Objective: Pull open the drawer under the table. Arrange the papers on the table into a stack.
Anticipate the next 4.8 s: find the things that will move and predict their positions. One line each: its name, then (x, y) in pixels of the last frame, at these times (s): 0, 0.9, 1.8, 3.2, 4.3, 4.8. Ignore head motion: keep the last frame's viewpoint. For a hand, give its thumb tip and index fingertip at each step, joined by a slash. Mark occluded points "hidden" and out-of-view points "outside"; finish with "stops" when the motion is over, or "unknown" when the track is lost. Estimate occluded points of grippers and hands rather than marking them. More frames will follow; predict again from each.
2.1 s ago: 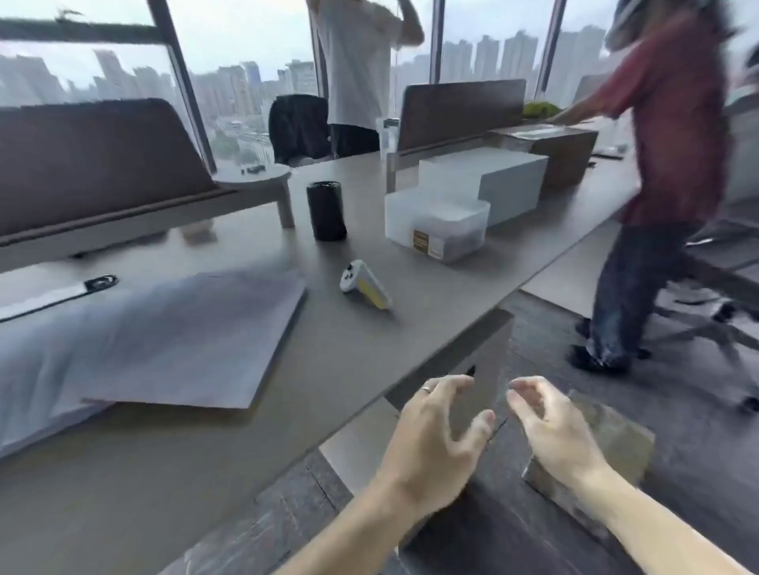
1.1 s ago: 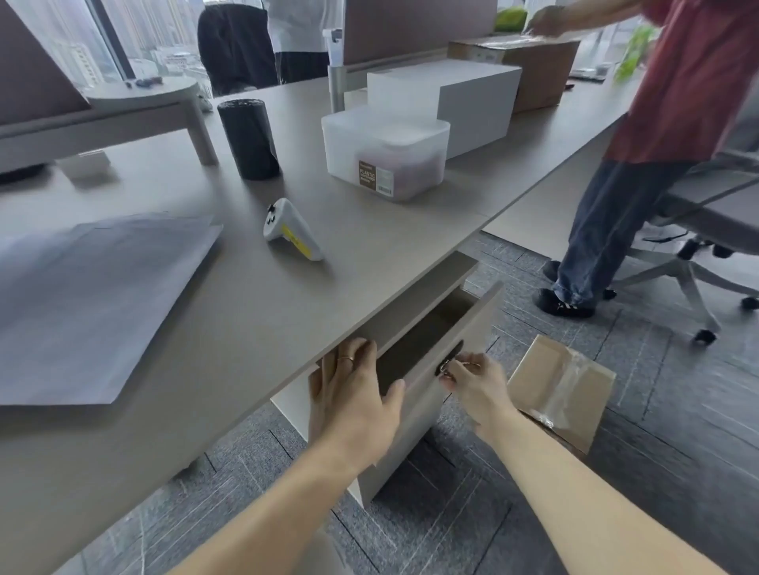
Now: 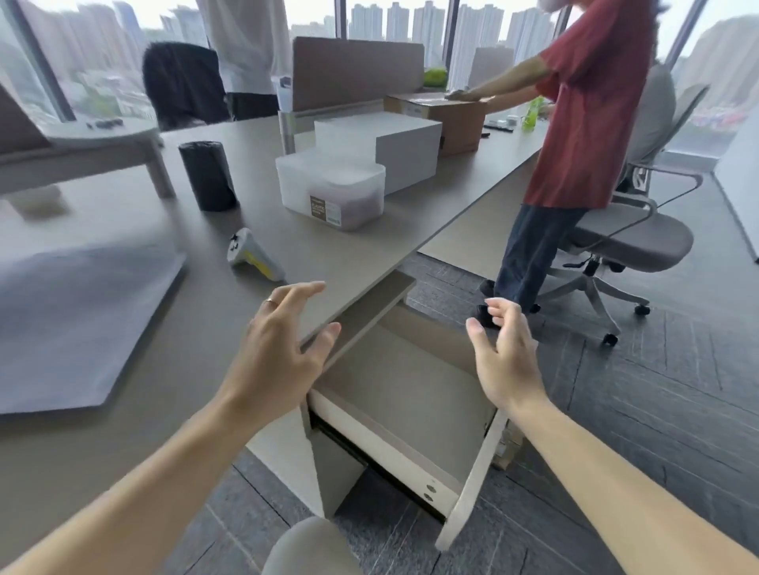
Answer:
stack of white papers: (65, 320) outside outside outside outside outside
left hand: (335, 326)/(325, 283) outside outside outside outside outside
right hand: (472, 319)/(483, 302) (32, 336)/(54, 320) outside outside outside outside

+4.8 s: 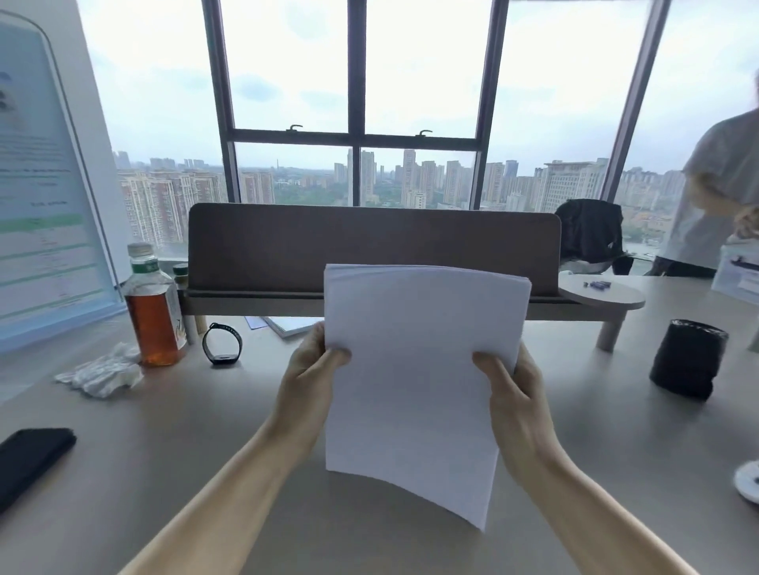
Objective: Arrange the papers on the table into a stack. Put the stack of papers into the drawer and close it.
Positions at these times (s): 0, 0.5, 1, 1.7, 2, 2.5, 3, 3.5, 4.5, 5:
stack of white papers: (417, 385) (413, 375) (401, 399) (403, 415) (404, 412) (403, 409) (402, 412) (404, 411) outside hidden
left hand: (346, 360)/(357, 340) (402, 300)/(411, 218) (313, 369)/(320, 353) (303, 328)/(317, 347) (323, 369)/(309, 360) (312, 400)/(319, 369) (312, 410)/(321, 377) (311, 424)/(320, 393) outside outside
right hand: (479, 362)/(471, 341) (457, 345)/(464, 336) (478, 382)/(483, 361) (510, 346)/(481, 377) (488, 396)/(498, 379) (487, 399)/(484, 376) (488, 400)/(484, 385) (490, 417)/(483, 397) outside unknown

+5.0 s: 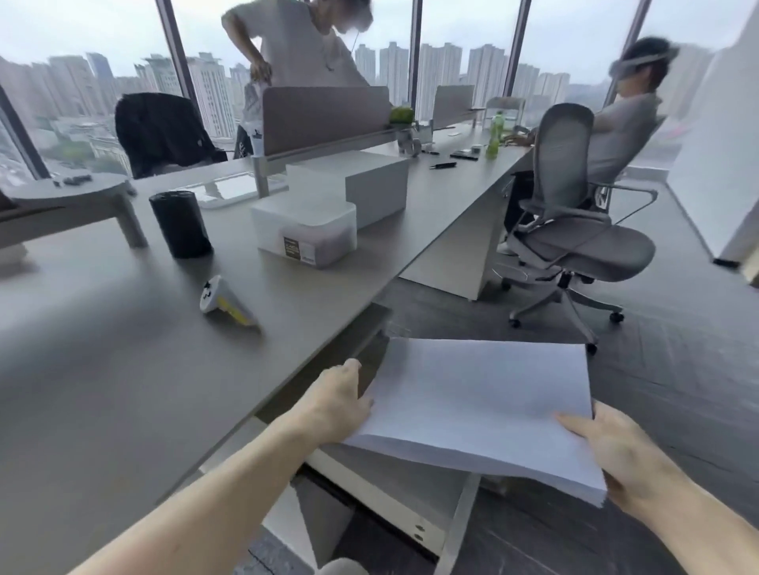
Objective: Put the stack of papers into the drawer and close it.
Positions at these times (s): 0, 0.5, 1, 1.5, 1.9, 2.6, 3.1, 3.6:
beige drawer with black lock: (409, 488) (409, 488) (409, 488) (409, 488) (409, 488) (397, 438) (359, 409) (344, 374)
stack of white papers: (480, 409) (403, 393) (384, 423) (382, 419) (384, 425) (385, 426) (385, 426) hidden
left hand: (372, 394)/(356, 374) (325, 401)/(328, 366) (320, 399)/(327, 356) (320, 400)/(328, 357) (321, 402)/(328, 358) (326, 394)/(328, 360) (331, 388)/(329, 359) (327, 393)/(328, 357)
right hand: (552, 414)/(540, 405) (452, 398)/(446, 395) (414, 430)/(416, 432) (402, 437)/(436, 416) (402, 431)/(461, 409) (479, 429)/(475, 415) (398, 390)/(402, 374) (350, 384)/(361, 360)

